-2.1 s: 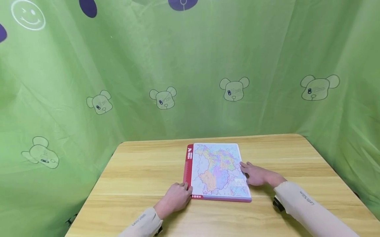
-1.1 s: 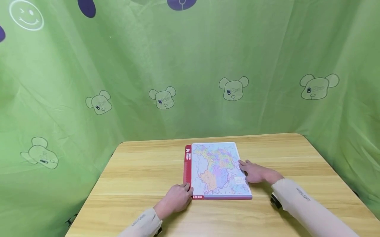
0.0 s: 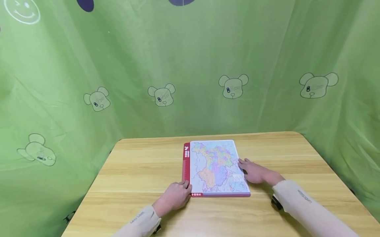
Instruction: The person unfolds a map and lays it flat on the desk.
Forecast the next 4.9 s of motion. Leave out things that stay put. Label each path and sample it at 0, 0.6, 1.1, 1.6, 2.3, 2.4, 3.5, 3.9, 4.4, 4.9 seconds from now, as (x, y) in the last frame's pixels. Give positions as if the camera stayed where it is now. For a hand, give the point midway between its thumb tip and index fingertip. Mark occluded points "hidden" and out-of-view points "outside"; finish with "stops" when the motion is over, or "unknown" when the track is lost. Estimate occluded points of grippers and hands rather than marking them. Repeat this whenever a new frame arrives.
right hand: (249, 168) (251, 179) (253, 183) (252, 183) (250, 182) (249, 182) (219, 183) (215, 185) (209, 188) (206, 190)

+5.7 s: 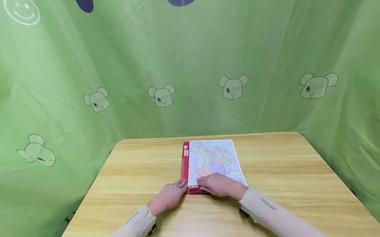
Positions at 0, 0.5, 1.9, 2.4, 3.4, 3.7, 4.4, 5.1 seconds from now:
right hand: (208, 186) (208, 181) (223, 165) (229, 160) (236, 155) (239, 155) (245, 154) (252, 152)

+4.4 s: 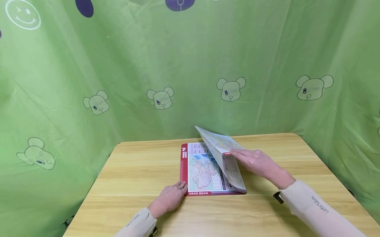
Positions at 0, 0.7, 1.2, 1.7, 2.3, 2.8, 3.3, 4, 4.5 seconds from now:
folding map with red border: (216, 164) (215, 163) (216, 162) (218, 162) (220, 161) (222, 160) (222, 159) (227, 159) (228, 159)
right hand: (243, 155) (251, 153) (257, 152) (262, 151) (268, 150) (273, 151) (277, 151) (286, 154) (290, 155)

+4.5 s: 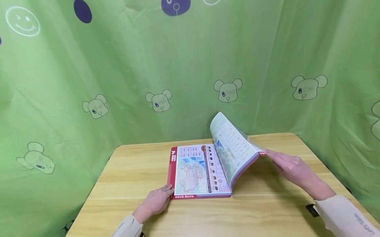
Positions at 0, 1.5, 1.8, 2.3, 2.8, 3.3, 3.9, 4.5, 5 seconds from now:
folding map with red border: (219, 161) (220, 160) (222, 161) (228, 159) (238, 160) (244, 161) (247, 162) stops
right hand: (278, 157) (283, 158) (286, 160) (290, 162) (298, 166) (302, 169) (306, 173) (306, 177) (301, 178)

